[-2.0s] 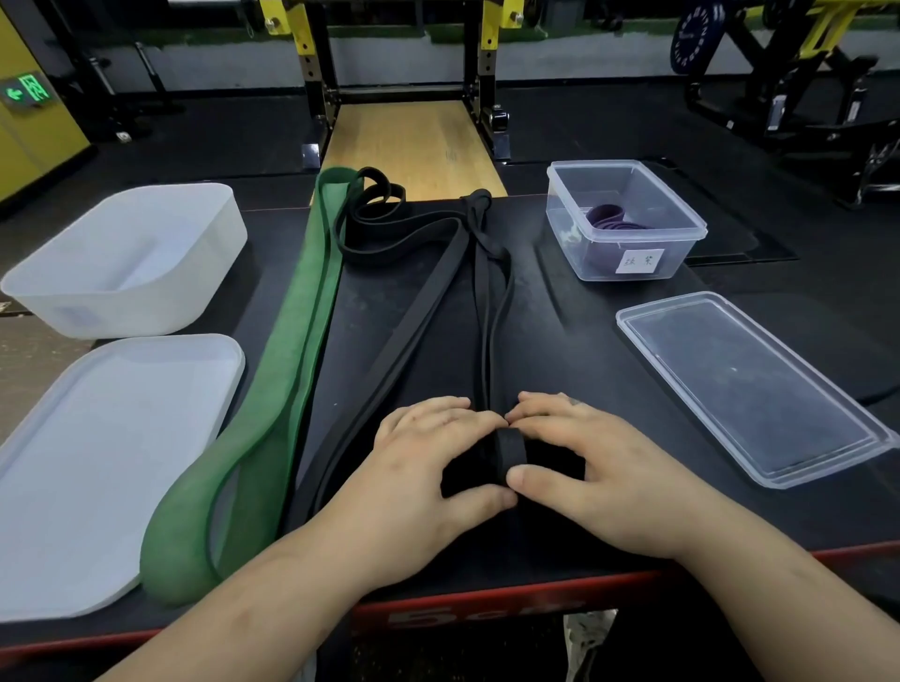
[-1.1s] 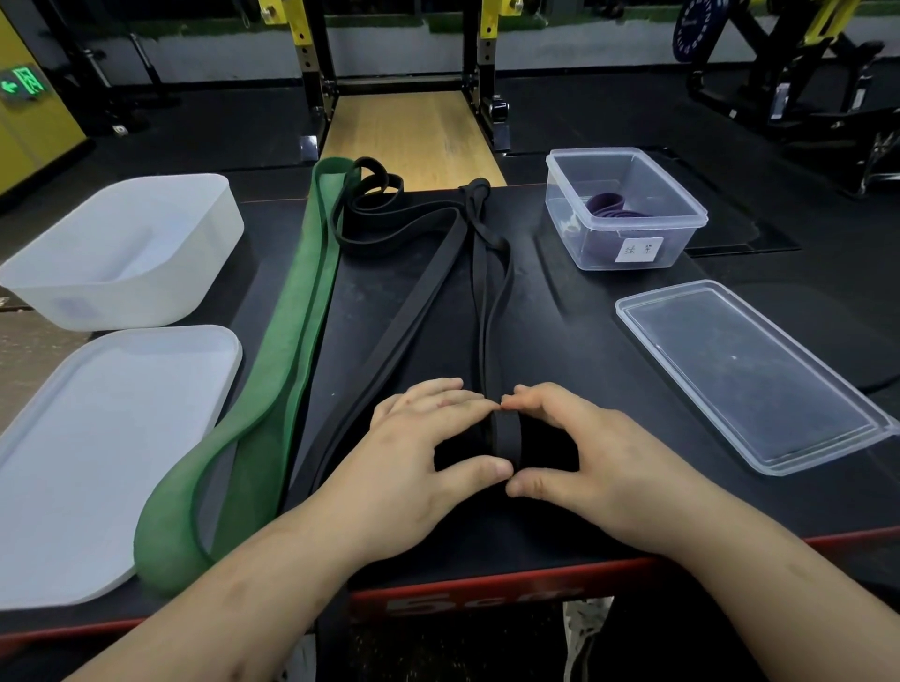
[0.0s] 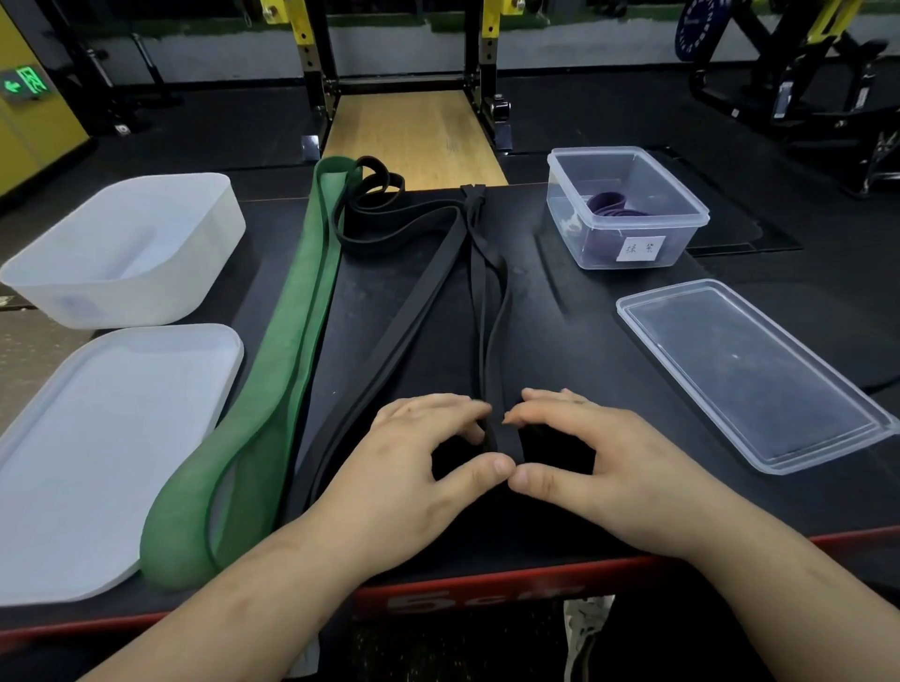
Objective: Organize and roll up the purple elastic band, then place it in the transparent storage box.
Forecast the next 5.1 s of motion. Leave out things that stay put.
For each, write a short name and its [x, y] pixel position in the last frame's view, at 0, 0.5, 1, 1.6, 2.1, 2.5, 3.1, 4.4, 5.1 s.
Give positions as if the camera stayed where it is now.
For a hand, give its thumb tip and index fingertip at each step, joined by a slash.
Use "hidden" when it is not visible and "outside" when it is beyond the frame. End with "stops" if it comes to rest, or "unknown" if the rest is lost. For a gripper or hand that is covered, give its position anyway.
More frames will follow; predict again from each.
black elastic band: [491, 345] [489, 341] [492, 338] [488, 335] [486, 334] [482, 345] [499, 350] [471, 337] [471, 330]
left hand: [508, 468]/[498, 404] [512, 488]/[505, 409] [513, 476]/[500, 386] [505, 429]/[488, 369] [508, 472]/[509, 383] [511, 503]/[502, 411] [509, 513]/[498, 400] [508, 470]/[492, 367] [491, 520]/[489, 416]
right hand: [516, 490]/[494, 419] [511, 456]/[495, 406] [513, 430]/[497, 390] [499, 466]/[492, 368] [513, 468]/[493, 380] [503, 514]/[492, 442] [502, 462]/[479, 412] [494, 421]/[475, 380] [492, 399]/[467, 337]

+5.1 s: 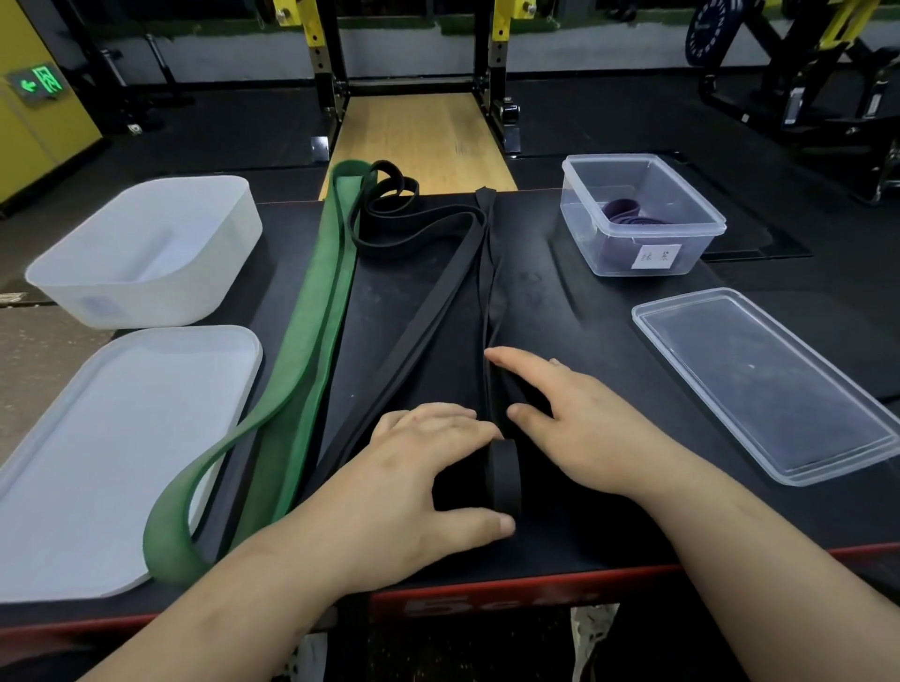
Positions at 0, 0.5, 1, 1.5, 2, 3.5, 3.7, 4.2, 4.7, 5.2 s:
black elastic band: [491, 337] [481, 341] [490, 346] [491, 359] [494, 346] [497, 344] [501, 348] [497, 346] [495, 343] [485, 337]
left hand: [513, 527]/[509, 423] [506, 535]/[500, 430] [509, 507]/[495, 418] [509, 503]/[495, 420] [509, 487]/[499, 388] [523, 511]/[501, 408] [529, 531]/[505, 425] [523, 507]/[501, 411] [532, 518]/[508, 412] [526, 498]/[496, 394]
right hand: [510, 406]/[485, 344] [499, 418]/[466, 378] [513, 410]/[483, 366] [518, 553]/[498, 424] [502, 489]/[488, 424] [532, 512]/[500, 407] [530, 539]/[498, 417] [513, 520]/[496, 416] [515, 463]/[495, 426] [539, 326]/[534, 335]

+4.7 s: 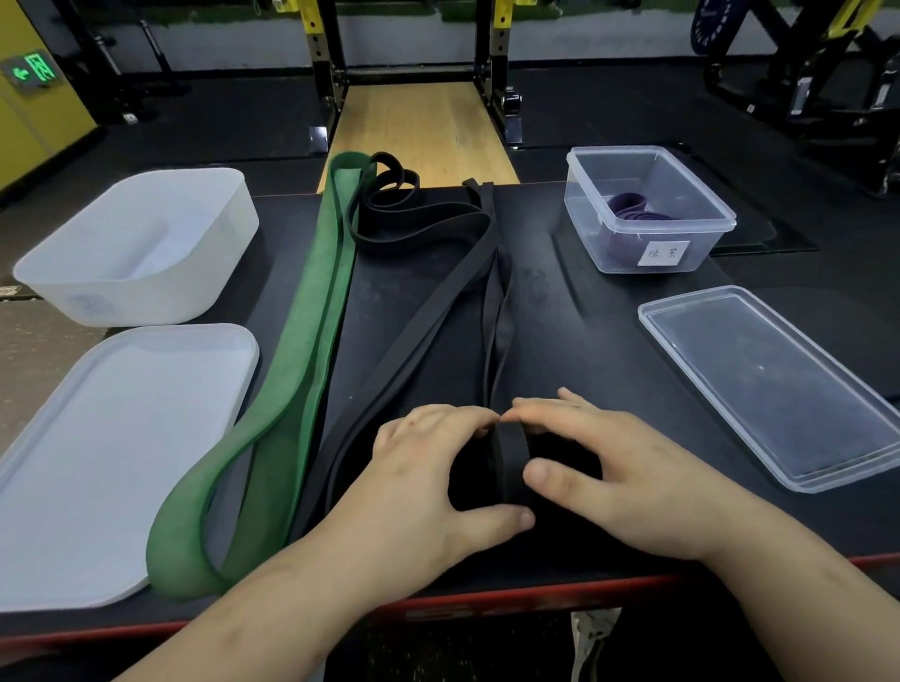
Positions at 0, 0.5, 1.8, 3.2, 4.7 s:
black elastic band: [499, 345] [488, 338] [488, 328] [491, 339] [494, 375]
left hand: [536, 527]/[512, 416] [530, 506]/[499, 396] [531, 511]/[499, 396] [533, 508]/[502, 394] [528, 526]/[502, 416]
right hand: [519, 470]/[498, 432] [543, 325]/[538, 335] [513, 235]/[486, 203] [490, 255]/[507, 224] [488, 342]/[502, 326]

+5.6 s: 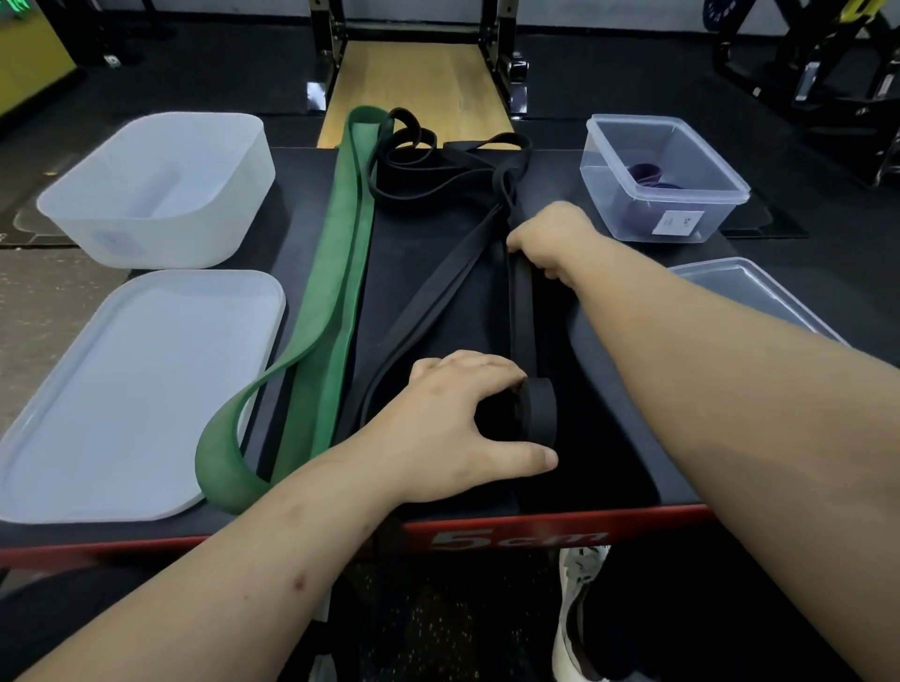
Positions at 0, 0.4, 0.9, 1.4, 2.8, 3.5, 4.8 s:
left hand: [556, 453]/[532, 360] [554, 452]/[529, 362] [557, 453]/[534, 367] [556, 451]/[530, 365] [560, 465]/[538, 369] [560, 460]/[534, 373] [560, 429]/[563, 378]
right hand: [513, 242]/[529, 249] [518, 171]/[521, 154] [528, 207]/[535, 219] [520, 158]/[508, 110] [520, 323]/[519, 293] [553, 398]/[515, 359] [555, 459]/[534, 346]

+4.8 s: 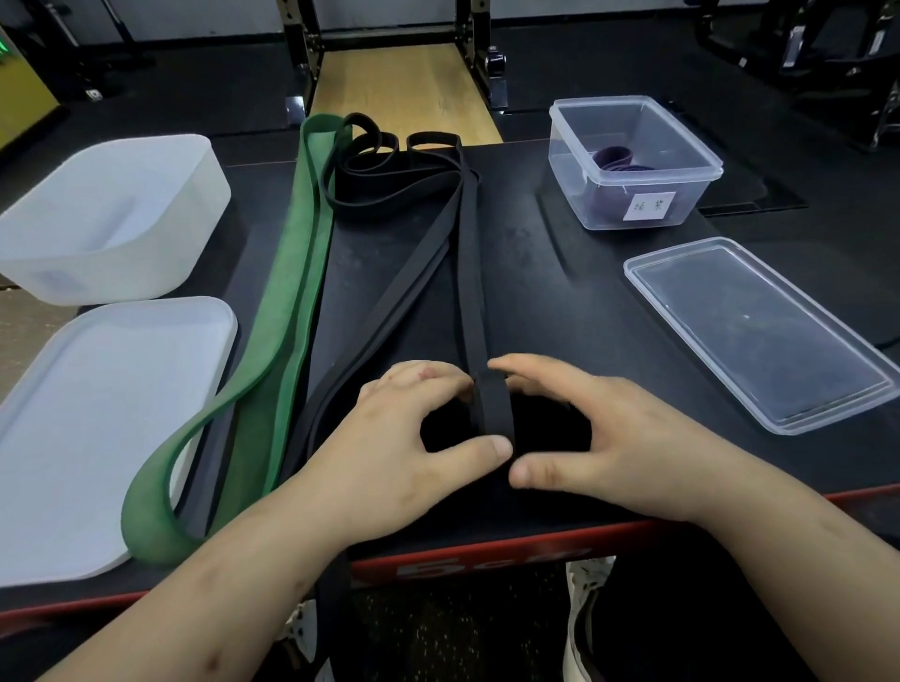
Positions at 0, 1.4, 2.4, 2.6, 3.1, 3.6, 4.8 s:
black elastic band: [472, 309] [490, 308] [497, 312] [498, 310] [496, 313] [503, 335] [510, 314]
black elastic band: [426, 256] [426, 256] [426, 256] [426, 256] [426, 256] [426, 256] [360, 185]
left hand: [512, 449]/[518, 390] [518, 476]/[498, 369] [525, 499]/[516, 358] [526, 478]/[527, 372] [522, 459]/[505, 360] [529, 466]/[513, 398] [346, 248]/[304, 236]
right hand: [508, 482]/[483, 357] [517, 464]/[496, 364] [509, 457]/[493, 411] [511, 441]/[492, 388] [522, 482]/[508, 360] [530, 477]/[499, 413] [525, 447]/[502, 414]

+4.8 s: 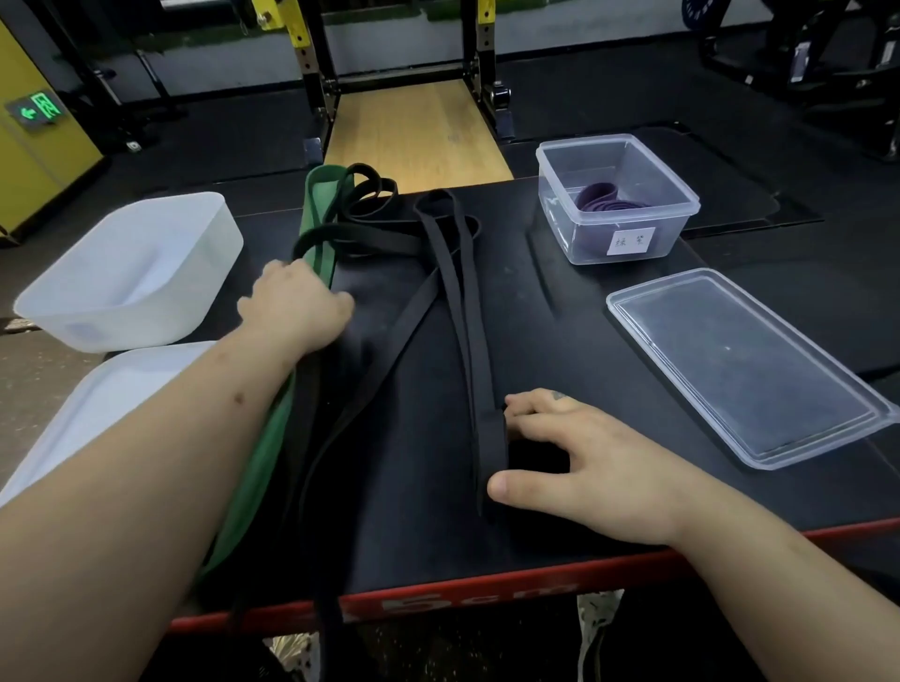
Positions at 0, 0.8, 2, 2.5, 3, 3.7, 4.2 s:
black elastic band: [480, 359] [476, 349] [512, 337] [511, 326] [511, 328] [516, 344] [495, 355]
black elastic band: [352, 236] [362, 222] [386, 230] [375, 229] [379, 284] stops
left hand: [339, 294]/[303, 283] [474, 219]/[431, 218] [503, 208]/[496, 191] [462, 237]/[452, 226] [382, 244]/[377, 221] [475, 405]/[492, 383] [483, 443]/[494, 406]
right hand: [490, 488]/[477, 453] [489, 488]/[477, 459] [515, 468]/[518, 462] [517, 463]/[517, 465] [514, 461]/[520, 465] [515, 470]/[520, 461] [518, 517]/[487, 456]

